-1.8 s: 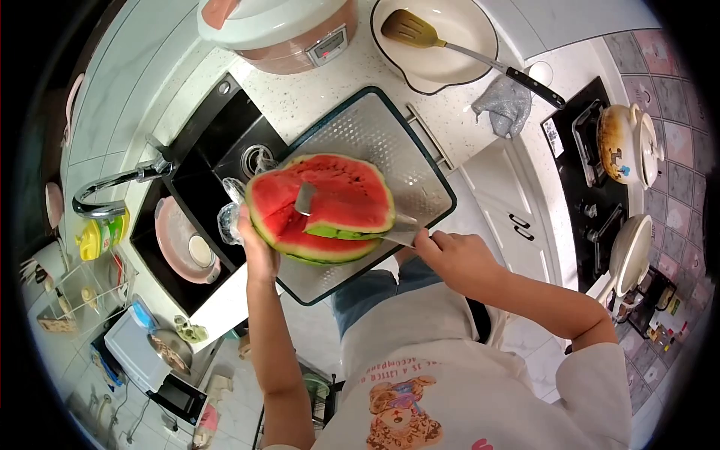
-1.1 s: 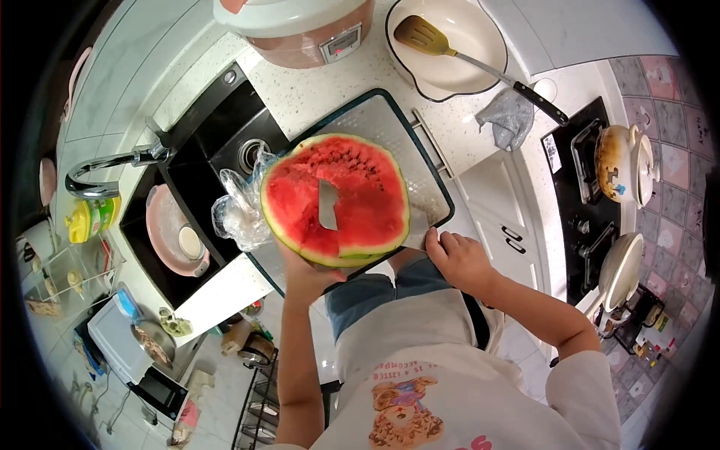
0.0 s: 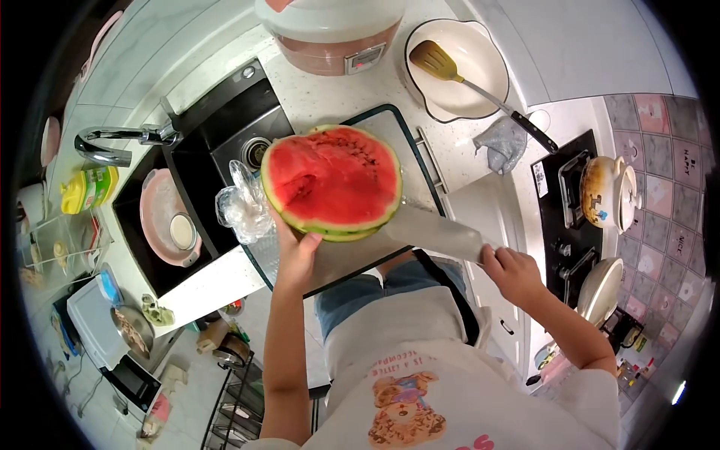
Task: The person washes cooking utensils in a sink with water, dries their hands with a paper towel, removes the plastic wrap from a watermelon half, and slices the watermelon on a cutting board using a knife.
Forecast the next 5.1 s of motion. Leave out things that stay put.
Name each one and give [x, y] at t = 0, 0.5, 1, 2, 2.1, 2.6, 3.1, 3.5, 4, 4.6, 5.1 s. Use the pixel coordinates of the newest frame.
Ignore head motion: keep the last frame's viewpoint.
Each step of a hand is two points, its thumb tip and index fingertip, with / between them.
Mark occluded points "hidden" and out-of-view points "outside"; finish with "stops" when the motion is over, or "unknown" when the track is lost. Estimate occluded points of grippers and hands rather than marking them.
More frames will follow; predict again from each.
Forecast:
watermelon half: [331, 183] [326, 193] [317, 196] [317, 196] [317, 196] [317, 196] [315, 196] [322, 227] [325, 222] [320, 194] [328, 194]
steel cleaver: [436, 233] [447, 181] [405, 181] [408, 178] [406, 178] [411, 178] [344, 106] [336, 135] [333, 134] [379, 223] [412, 205]
small watermelon wedge: [332, 207] [317, 229] [300, 238] [189, 247] [194, 229] [250, 217] stops
left hand: [320, 230]/[281, 189] [291, 234]/[277, 210] [285, 255]/[279, 253] [186, 274]/[185, 270] [189, 255]/[190, 253] [227, 237]/[219, 244] [249, 245]/[267, 216] [318, 280]/[268, 249] [361, 279]/[256, 242] [364, 229]/[259, 198] [372, 231]/[268, 212]
right hand: [492, 264]/[488, 250] [470, 234]/[474, 236] [432, 235]/[436, 241] [433, 235]/[432, 238] [431, 234]/[431, 236] [434, 236]/[439, 237] [364, 160]/[376, 155] [359, 179]/[369, 171] [357, 174]/[365, 169] [437, 281]/[444, 266] [442, 263]/[447, 249]

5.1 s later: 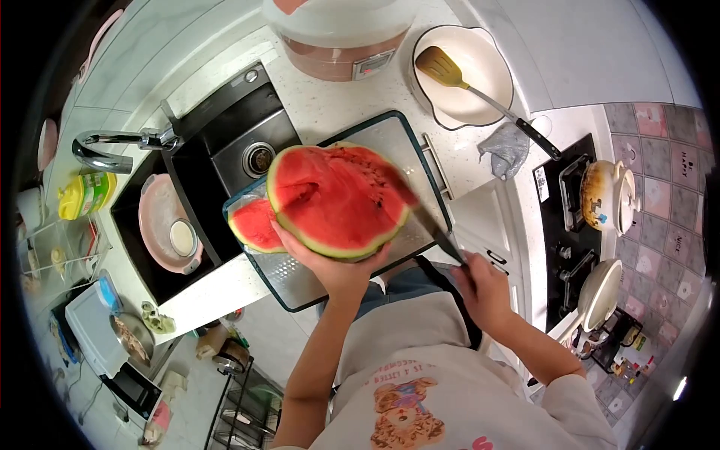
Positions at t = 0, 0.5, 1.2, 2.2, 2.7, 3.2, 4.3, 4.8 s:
watermelon half: [338, 202] [333, 201] [324, 189] [352, 234] [375, 226] [380, 228] [379, 224] [362, 224]
steel cleaver: [423, 214] [435, 165] [356, 114] [429, 171] [428, 257] [423, 271] [411, 260] [396, 269]
seeded watermelon slice: hidden hidden hidden hidden hidden hidden [415, 241] [387, 243]
left hand: [383, 240]/[279, 222] [334, 271]/[267, 194] [292, 239]/[271, 194] [345, 203]/[299, 178] [370, 213]/[318, 181] [368, 225]/[327, 187] [368, 228]/[319, 195] [321, 228]/[300, 192]
right hand: [453, 271]/[458, 257] [458, 220]/[462, 212] [379, 158]/[386, 155] [455, 245]/[463, 238] [481, 336]/[493, 317] [486, 346]/[499, 331] [474, 328]/[477, 316] [463, 328]/[466, 313]

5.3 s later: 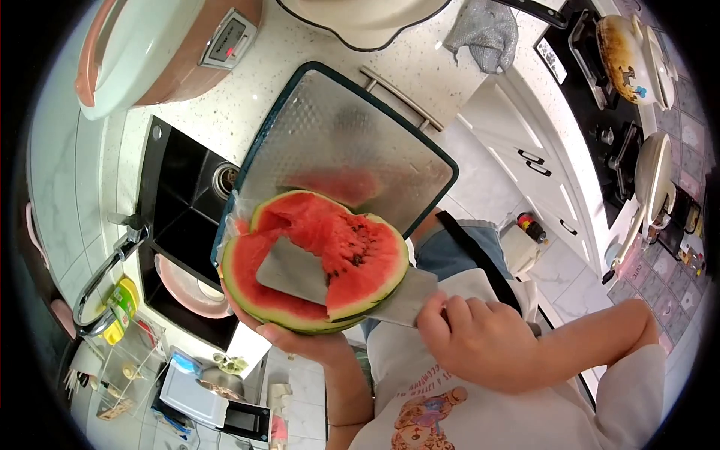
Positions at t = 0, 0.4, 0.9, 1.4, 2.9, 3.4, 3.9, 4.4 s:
watermelon half: [313, 263] [309, 263] [305, 264] [299, 267] [296, 271] stops
steel cleaver: [349, 290] [336, 258] [343, 250] [335, 213] [338, 271] [329, 255] [317, 233] [310, 200]
seeded watermelon slice: [362, 261] [362, 261] [357, 258] [338, 226] [321, 151] stops
left hand: [257, 327]/[235, 286] [257, 322]/[235, 273] [247, 323]/[228, 273] [238, 326]/[232, 281] [254, 331]/[261, 290] [252, 335]/[256, 292] stops
right hand: [449, 323]/[447, 304] [432, 297]/[430, 278] [440, 281]/[437, 267] [406, 234]/[405, 225] [428, 274]/[410, 260] [418, 268]/[400, 252] [400, 244]/[386, 234] [388, 206]/[384, 196]

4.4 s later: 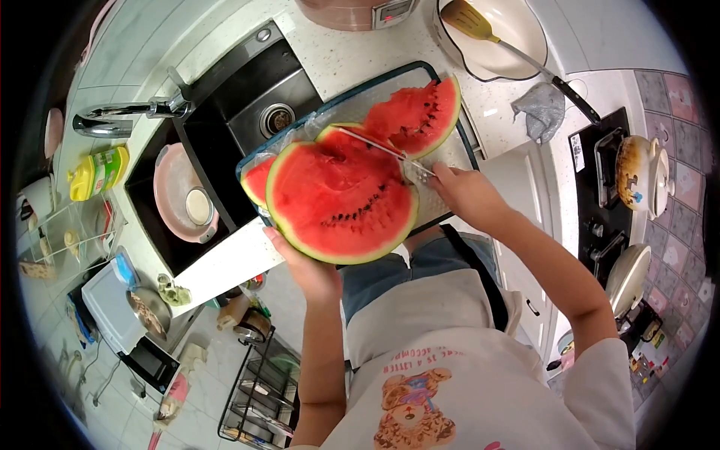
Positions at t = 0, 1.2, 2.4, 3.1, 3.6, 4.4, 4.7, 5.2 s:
watermelon half: [342, 198] [325, 219] [312, 193] [306, 193] [308, 191] [312, 191] [311, 189] [320, 187]
steel cleaver: [382, 151] [410, 143] [422, 177] [385, 189] [378, 188] [344, 189] [332, 179] [321, 203]
left hand: [267, 232]/[287, 200] [252, 253]/[283, 224] [260, 233]/[253, 222] [245, 232]/[283, 209] [250, 230]/[282, 210] [253, 232]/[282, 210] [252, 232]/[278, 211] [271, 244]/[293, 214]
right hand: [440, 185]/[440, 175] [449, 200]/[459, 202] [451, 226]/[456, 229] [422, 239]/[427, 248] [415, 240]/[419, 246] [380, 236]/[386, 244] [375, 228]/[382, 237] [376, 260]/[384, 253]

